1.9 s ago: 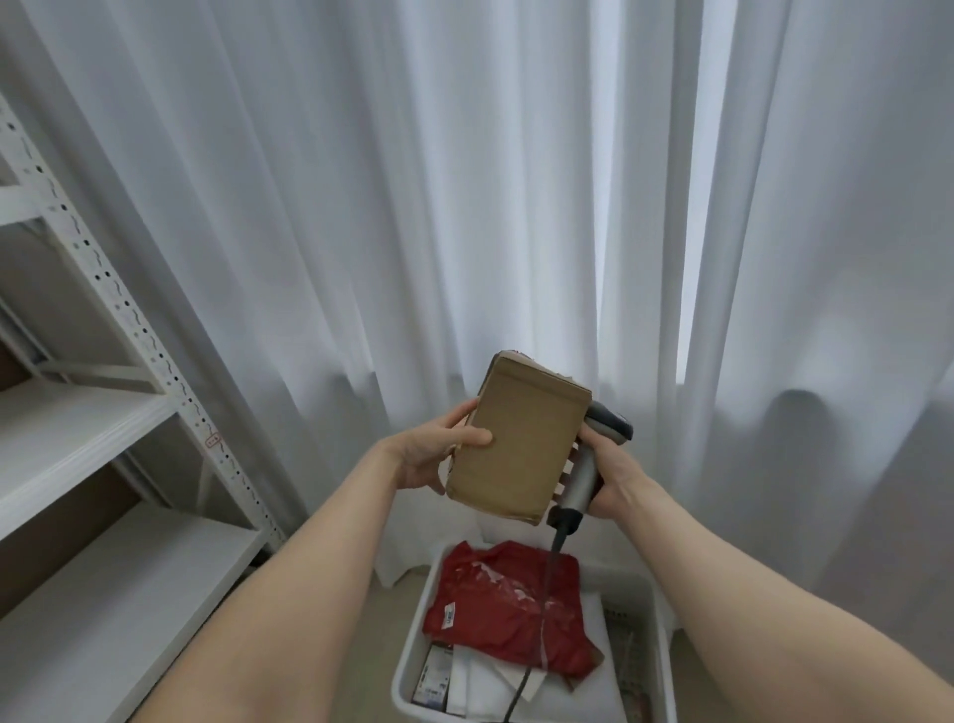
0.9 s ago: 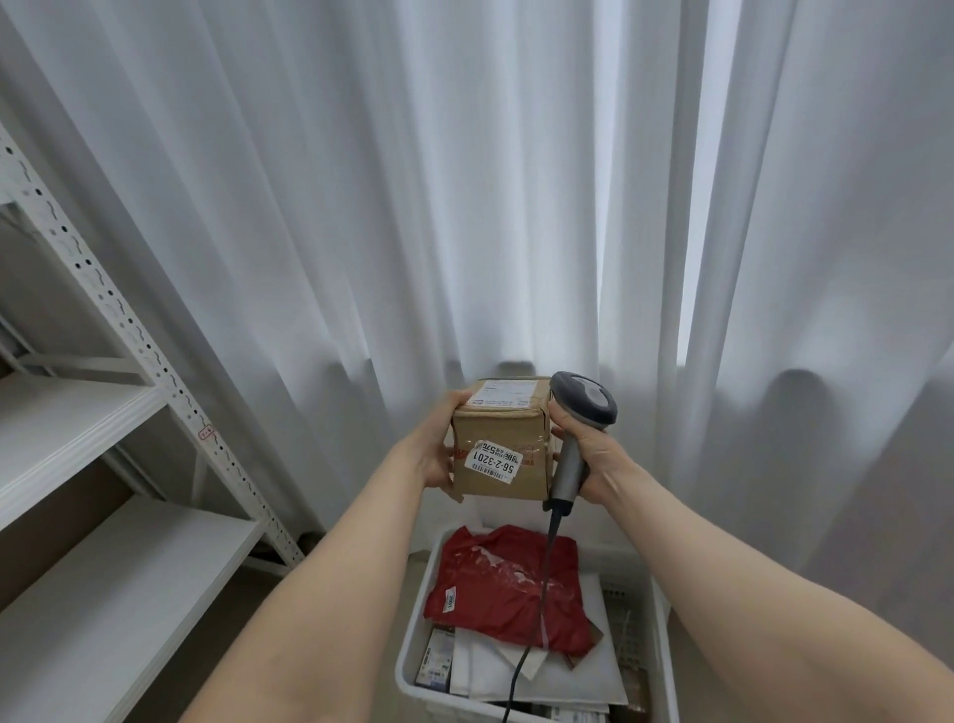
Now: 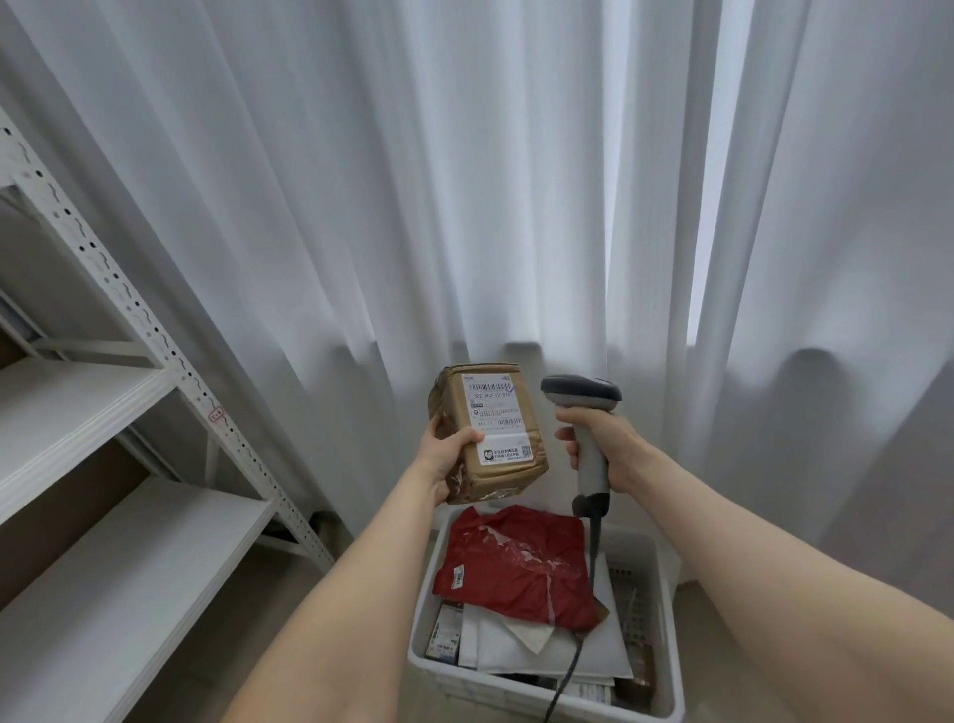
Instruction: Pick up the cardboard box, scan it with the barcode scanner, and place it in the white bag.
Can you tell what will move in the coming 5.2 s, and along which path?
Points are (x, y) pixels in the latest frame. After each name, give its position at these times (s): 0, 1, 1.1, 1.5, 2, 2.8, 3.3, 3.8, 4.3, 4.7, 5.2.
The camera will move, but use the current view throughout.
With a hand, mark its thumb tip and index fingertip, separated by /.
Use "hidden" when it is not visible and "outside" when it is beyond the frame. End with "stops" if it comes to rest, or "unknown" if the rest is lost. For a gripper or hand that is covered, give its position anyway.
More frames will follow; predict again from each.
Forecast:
taped brown cardboard box: (489, 431) (404, 447) (379, 459) (238, 615) outside outside outside outside outside outside hidden
gray corded barcode scanner: (587, 429) (517, 448) (504, 460) (386, 551) outside outside outside outside outside outside outside
left hand: (485, 438)/(457, 418) (406, 437)/(410, 446) (378, 444)/(401, 465) (235, 572)/(274, 575) outside outside outside outside outside outside outside
right hand: (554, 417)/(555, 420) (482, 437)/(491, 441) (468, 450)/(479, 457) (338, 547)/(356, 543) outside outside outside outside outside outside outside

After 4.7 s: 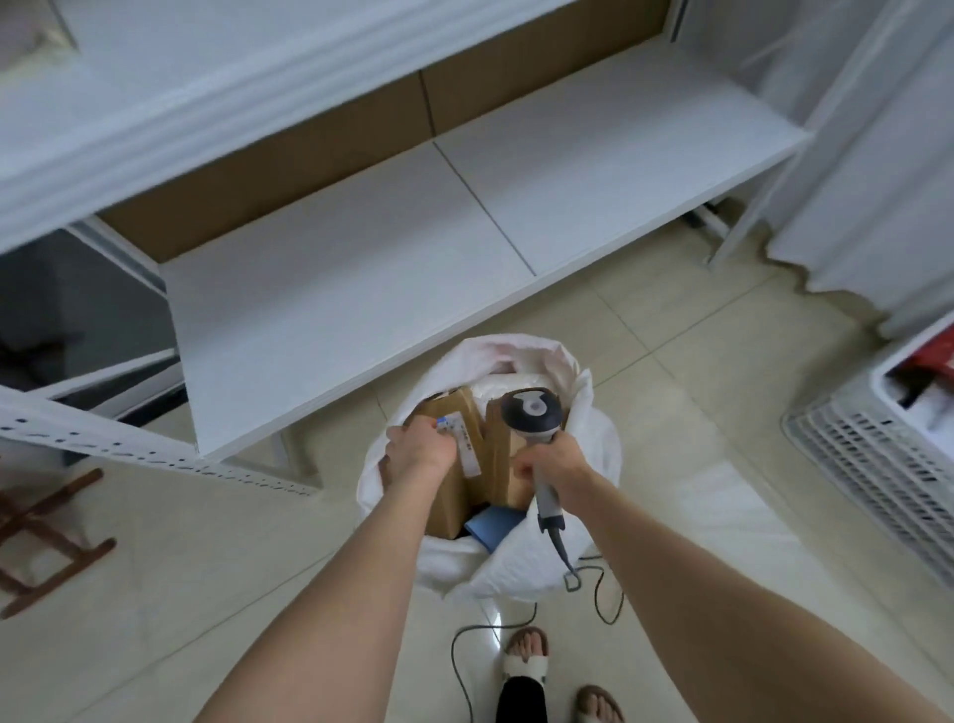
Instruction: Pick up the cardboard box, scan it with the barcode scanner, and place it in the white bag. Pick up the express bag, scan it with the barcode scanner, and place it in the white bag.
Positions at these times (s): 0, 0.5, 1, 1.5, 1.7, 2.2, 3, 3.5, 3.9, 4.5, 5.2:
gray corded barcode scanner: (538, 444) outside outside outside outside outside outside outside outside outside outside
red express bag: (936, 353) (936, 353) (936, 353) (936, 353) (936, 353) (945, 405) outside outside outside outside outside
left hand: (437, 434)/(432, 421) (780, 297)/(772, 285) outside outside outside outside outside outside outside outside outside
right hand: (522, 471)/(528, 464) (913, 378)/(949, 370) outside outside outside outside outside outside outside outside outside

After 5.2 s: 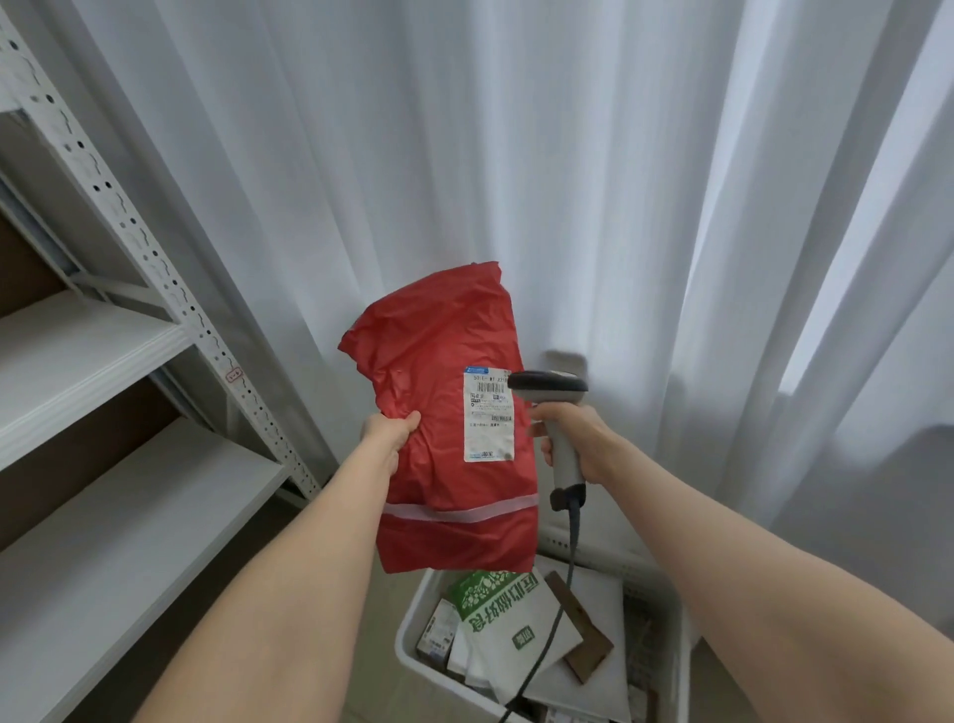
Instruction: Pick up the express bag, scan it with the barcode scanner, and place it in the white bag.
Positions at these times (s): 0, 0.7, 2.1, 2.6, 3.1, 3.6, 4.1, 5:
gray corded barcode scanner: (556, 423) (563, 410) (550, 429) (541, 431) (536, 433) (526, 421) (517, 443) outside
red express bag: (447, 420) (450, 416) (440, 400) (434, 400) (431, 402) (433, 409) (418, 430) outside
left hand: (419, 412)/(400, 419) (418, 408)/(400, 415) (406, 395)/(386, 402) (399, 394)/(380, 402) (394, 396)/(376, 403) (395, 403)/(378, 409) (379, 422)/(360, 427) outside
right hand: (528, 421)/(527, 419) (537, 411)/(535, 409) (522, 427)/(522, 427) (514, 428)/(513, 427) (507, 434)/(508, 431) (498, 417)/(499, 418) (482, 437)/(484, 435) outside

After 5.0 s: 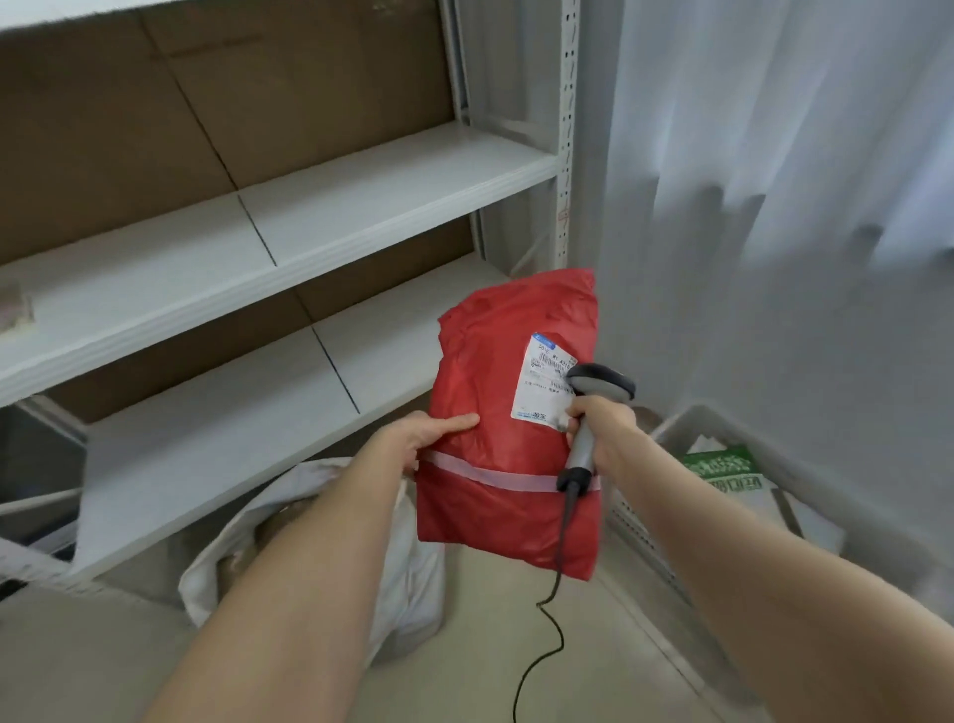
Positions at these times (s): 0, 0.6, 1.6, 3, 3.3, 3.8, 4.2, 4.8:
gray corded barcode scanner: (592, 414) (352, 465) (329, 574) (335, 525) (336, 544) (316, 538) (375, 499) (696, 509)
red express bag: (514, 422) (251, 410) (308, 501) (303, 512) (302, 531) (284, 522) stops
large white sack: (328, 564) (328, 564) (328, 564) (271, 537) (280, 548) (286, 559) stops
left hand: (488, 417)/(456, 425) (218, 454)/(218, 451) (282, 530)/(282, 524) (312, 571)/(321, 574) (259, 596)/(268, 598) (260, 543)/(268, 546) (332, 462)/(345, 461) (592, 441)/(600, 443)
right hand: (570, 417)/(576, 412) (333, 463)/(337, 461) (315, 577)/(319, 574) (315, 523)/(318, 513) (320, 548)/(326, 542) (299, 543)/(304, 536) (356, 496)/(364, 487) (668, 491)/(672, 492)

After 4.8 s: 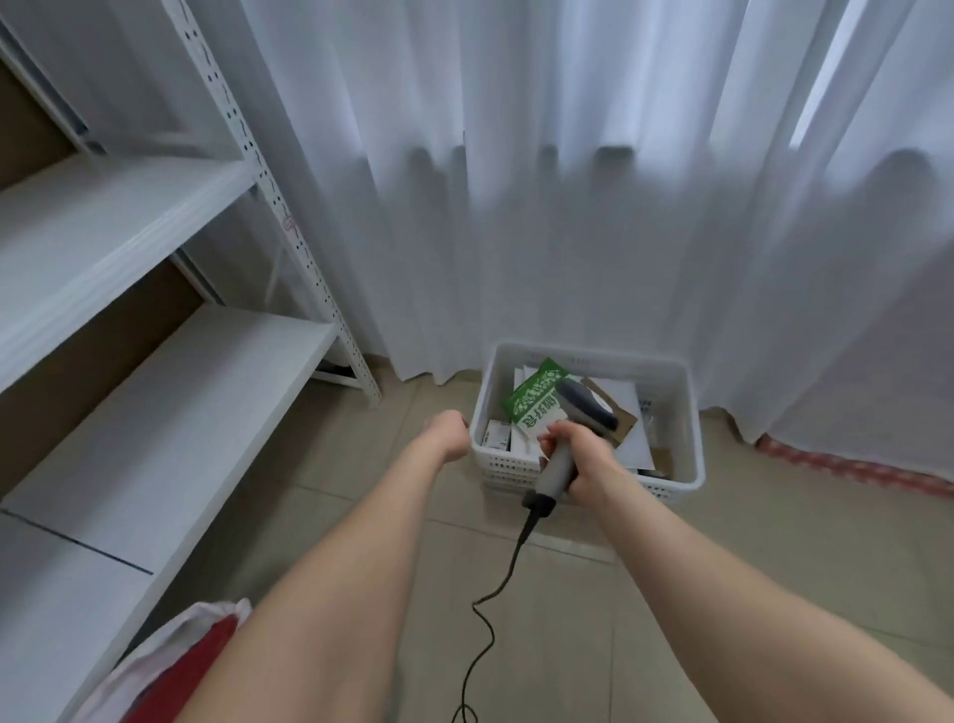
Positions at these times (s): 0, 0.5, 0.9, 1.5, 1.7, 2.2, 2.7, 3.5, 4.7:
gray corded barcode scanner: (571, 437) (626, 357) (620, 360) (624, 390) (630, 378) (644, 283) (711, 213) (661, 212) (628, 210)
green and white express bag: (543, 402) (543, 402) (543, 402) (551, 413) (565, 394) (608, 314) (611, 268) (574, 208) (525, 184)
left hand: (455, 431)/(461, 428) (539, 357)/(539, 358) (570, 364)/(564, 358) (573, 381)/(576, 382) (575, 356)/(574, 358) (628, 276)/(625, 278) (606, 238)/(565, 260) (539, 200)/(525, 206) (487, 218)/(480, 216)
right hand: (542, 436)/(546, 435) (605, 349)/(605, 350) (604, 354)/(605, 356) (610, 384)/(610, 388) (612, 371)/(614, 374) (622, 263)/(629, 286) (665, 232)/(662, 235) (635, 207)/(633, 207) (601, 206)/(594, 210)

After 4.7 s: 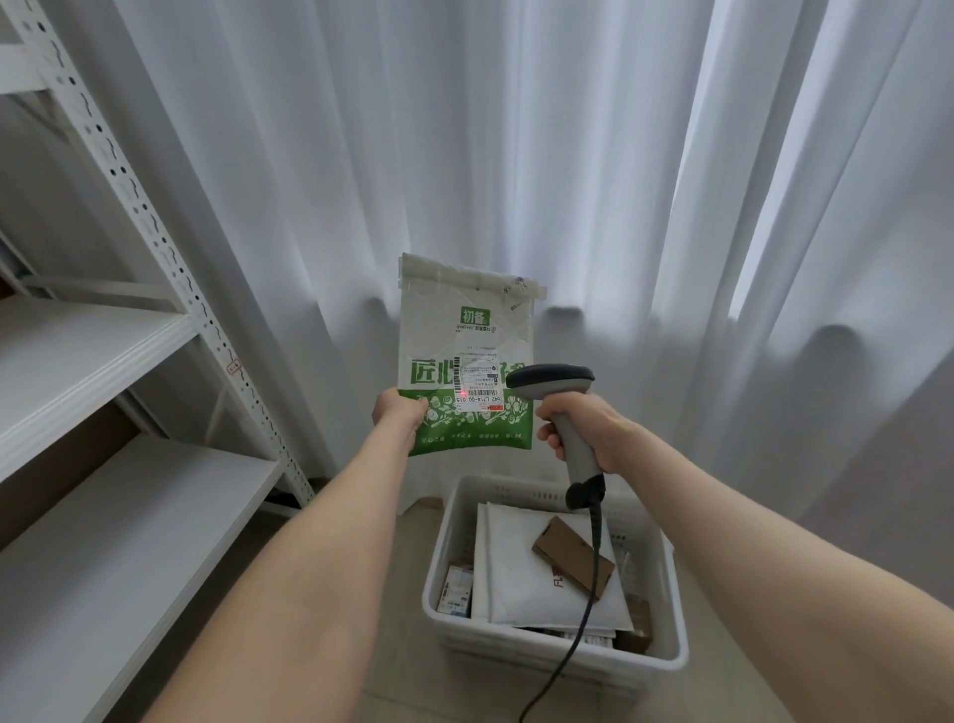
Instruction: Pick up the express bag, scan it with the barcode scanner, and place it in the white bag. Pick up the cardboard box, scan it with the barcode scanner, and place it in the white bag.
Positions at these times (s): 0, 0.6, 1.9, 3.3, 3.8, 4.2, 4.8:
gray corded barcode scanner: (566, 420) (540, 421) outside outside (462, 626) (575, 536) (612, 537)
green and white express bag: (468, 358) (450, 366) outside hidden hidden hidden hidden
left hand: (424, 401)/(418, 396) (405, 412)/(402, 407) outside outside (373, 588)/(357, 560) (499, 515)/(483, 499) (554, 522)/(536, 512)
right hand: (537, 416)/(531, 415) (510, 418)/(511, 416) outside outside (435, 606)/(435, 611) (555, 516)/(554, 522) (594, 523)/(595, 531)

